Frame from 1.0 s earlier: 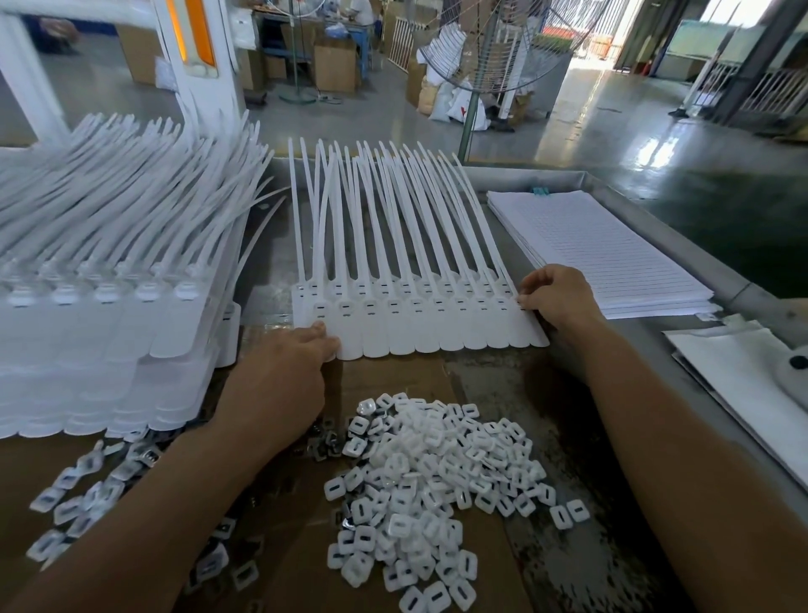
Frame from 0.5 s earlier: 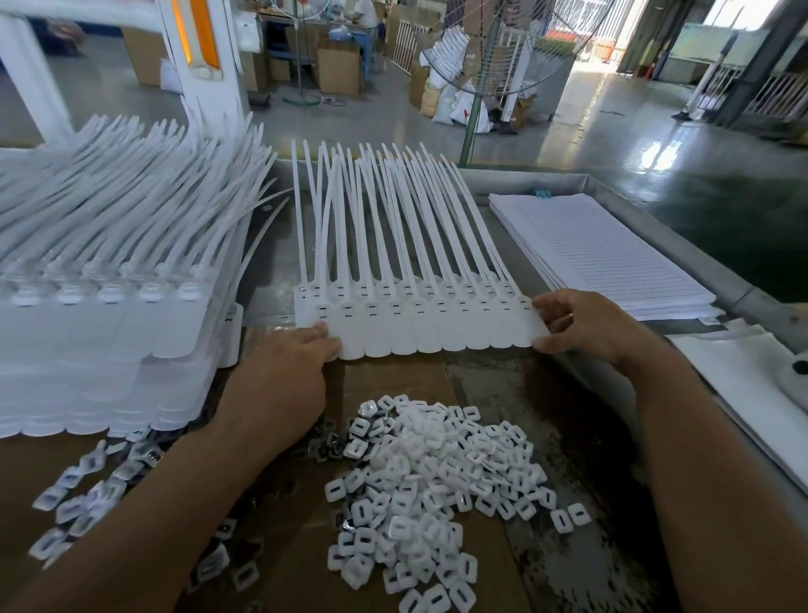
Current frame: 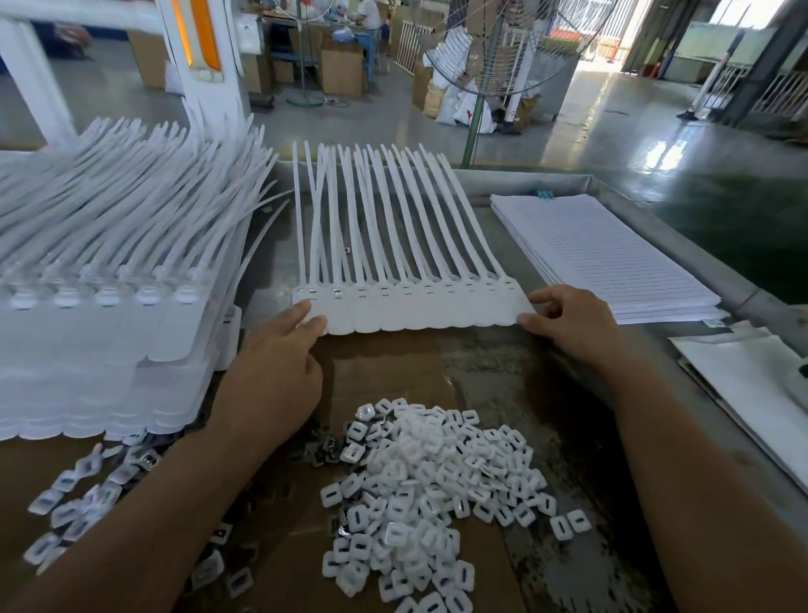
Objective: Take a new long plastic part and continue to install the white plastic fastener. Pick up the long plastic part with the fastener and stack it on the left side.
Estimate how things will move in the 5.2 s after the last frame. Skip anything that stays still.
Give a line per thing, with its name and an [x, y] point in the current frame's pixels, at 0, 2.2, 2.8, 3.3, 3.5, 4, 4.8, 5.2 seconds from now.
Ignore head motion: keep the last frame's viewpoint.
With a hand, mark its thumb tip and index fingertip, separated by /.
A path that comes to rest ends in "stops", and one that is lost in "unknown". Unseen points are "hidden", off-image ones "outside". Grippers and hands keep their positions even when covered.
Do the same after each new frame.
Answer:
white plastic seal strip: [91, 284] [70, 173] [415, 277] [410, 261] [415, 258] [419, 309] [420, 313] [422, 315]
left hand: [306, 343]/[320, 302] [330, 359]/[322, 372] [317, 310]/[324, 310] [305, 309]/[294, 261] [310, 313]/[298, 257] [320, 339]/[312, 291] [319, 354]/[360, 337] [332, 363]/[361, 345]
right hand: [514, 312]/[526, 292] [260, 219]/[236, 198] [338, 344]/[341, 344] [485, 253]/[476, 267] [524, 280]/[532, 264] [523, 321]/[529, 317] [404, 348]/[402, 347] [328, 437]/[314, 421]

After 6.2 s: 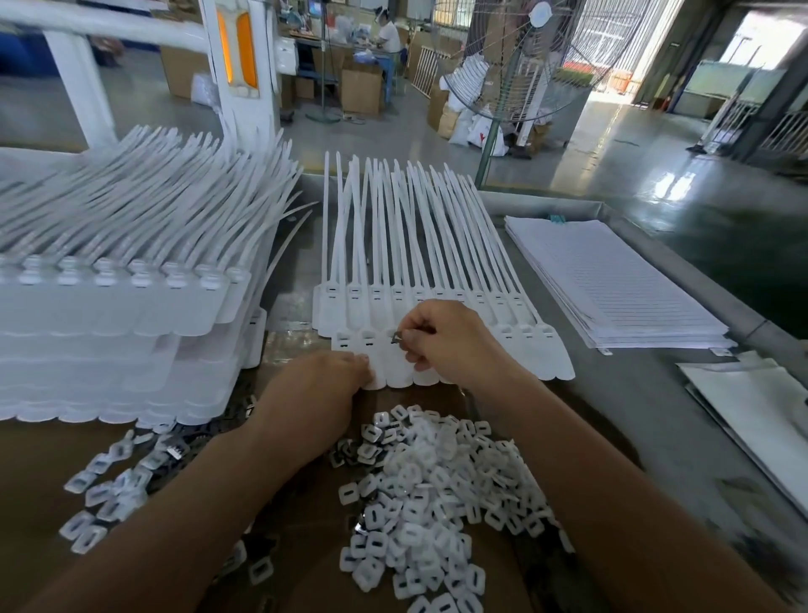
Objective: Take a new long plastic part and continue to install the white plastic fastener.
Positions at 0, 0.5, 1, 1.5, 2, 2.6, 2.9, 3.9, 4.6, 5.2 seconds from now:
small metal locking clip: [396, 336] [340, 339] stops
small metal locking clip: hidden hidden hidden hidden hidden hidden hidden [356, 427] [394, 345] [367, 339]
left hand: [354, 369]/[391, 346] [351, 375]/[384, 371] [351, 375]/[382, 370] [349, 377]/[382, 371] [353, 379]/[383, 365] [351, 378]/[382, 364] [353, 377]/[381, 367] [359, 380]/[371, 384] [350, 373]/[377, 362] [349, 369]/[375, 365]
right hand: [400, 329]/[396, 338] [347, 331]/[337, 338] [348, 335]/[334, 333] [352, 332]/[340, 329] [364, 422]/[351, 412] [369, 429]/[346, 419] [341, 443]/[333, 427] [354, 426]/[344, 424] [387, 351]/[388, 344] [368, 329]/[356, 335]

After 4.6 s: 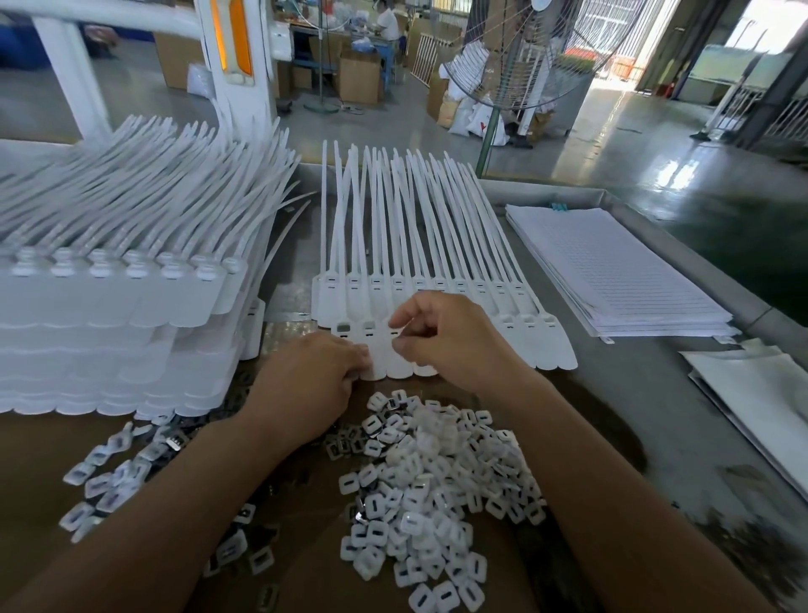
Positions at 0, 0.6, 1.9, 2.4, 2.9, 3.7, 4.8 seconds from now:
white plastic seal strip: [436, 301] [447, 311] [437, 319] [438, 318] [438, 315] [437, 305] [434, 305]
small metal locking clip: [395, 332] [369, 328] stops
small metal locking clip: hidden hidden hidden [351, 419] [371, 372] [393, 326] hidden
left hand: [351, 362]/[378, 351] [350, 358]/[377, 354] [358, 365]/[378, 368] [349, 369]/[372, 367] [349, 368]/[369, 367] [351, 357]/[369, 359] [352, 359]/[373, 358]
right hand: [388, 339]/[389, 331] [369, 318]/[357, 324] [345, 424]/[332, 418] [345, 421]/[342, 418] [375, 371]/[364, 369] [396, 321]/[378, 321] [375, 364]/[367, 358]

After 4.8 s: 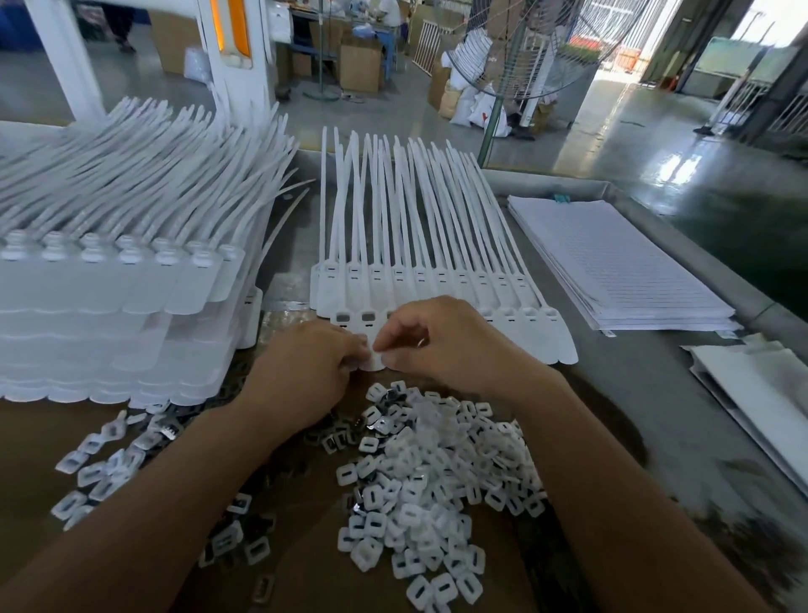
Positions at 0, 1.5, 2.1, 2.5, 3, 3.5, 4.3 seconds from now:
right hand: [376, 355]/[368, 348] [425, 311]/[418, 309] [421, 309]/[407, 314] [418, 306]/[407, 301] [408, 313]/[399, 309] [344, 436]/[333, 421] [345, 423]/[342, 409]

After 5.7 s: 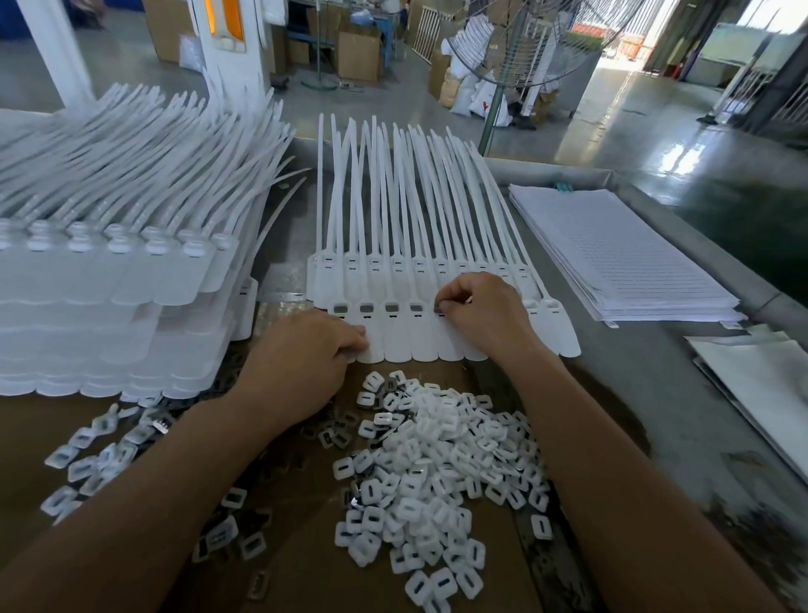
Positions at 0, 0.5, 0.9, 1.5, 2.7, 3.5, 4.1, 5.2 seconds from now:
small metal locking clip: hidden hidden hidden hidden [446, 299] [462, 305] stops
left hand: [353, 336]/[372, 326] [350, 337]/[372, 328] [349, 335]/[373, 327] [320, 340]/[367, 334] [332, 332]/[371, 323] [330, 336]/[369, 323] [335, 336]/[368, 325] [329, 336]/[368, 323]
right hand: [440, 299]/[431, 301] [438, 299]/[435, 295] [444, 292]/[434, 290] [336, 423]/[318, 404] [446, 292]/[446, 288] [469, 299]/[457, 299] [461, 294]/[454, 292] [379, 384]/[372, 373]

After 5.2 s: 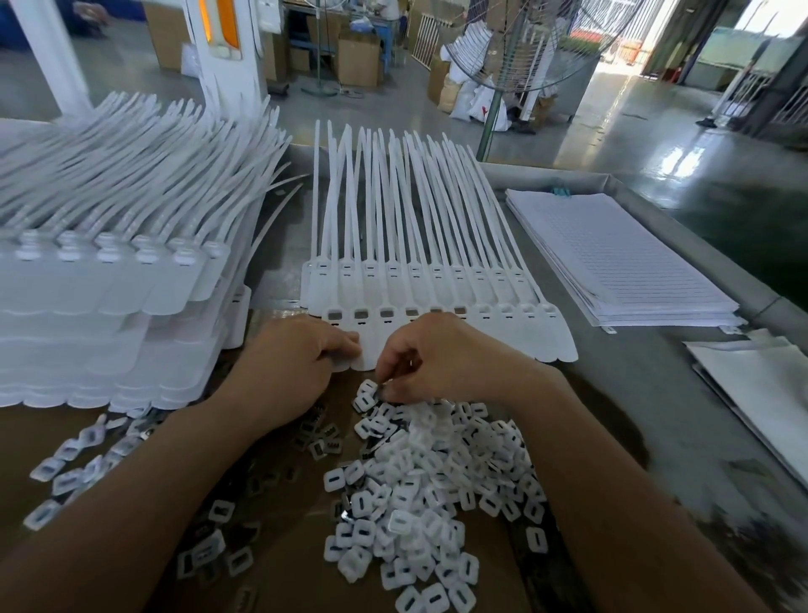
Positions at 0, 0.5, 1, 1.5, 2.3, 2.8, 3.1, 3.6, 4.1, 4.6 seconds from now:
small metal locking clip: [380, 389] [384, 354] [479, 291] [481, 310] stops
small metal locking clip: hidden hidden hidden hidden hidden hidden hidden hidden [374, 398] [389, 367]
right hand: [373, 394]/[367, 383] [375, 353]/[385, 358] [475, 291]/[473, 279] [478, 301]/[470, 295] [486, 303]/[480, 294] [494, 303]/[481, 294] [423, 338]/[414, 329] [365, 393]/[361, 379] [369, 395]/[359, 391] [386, 367]/[386, 363]

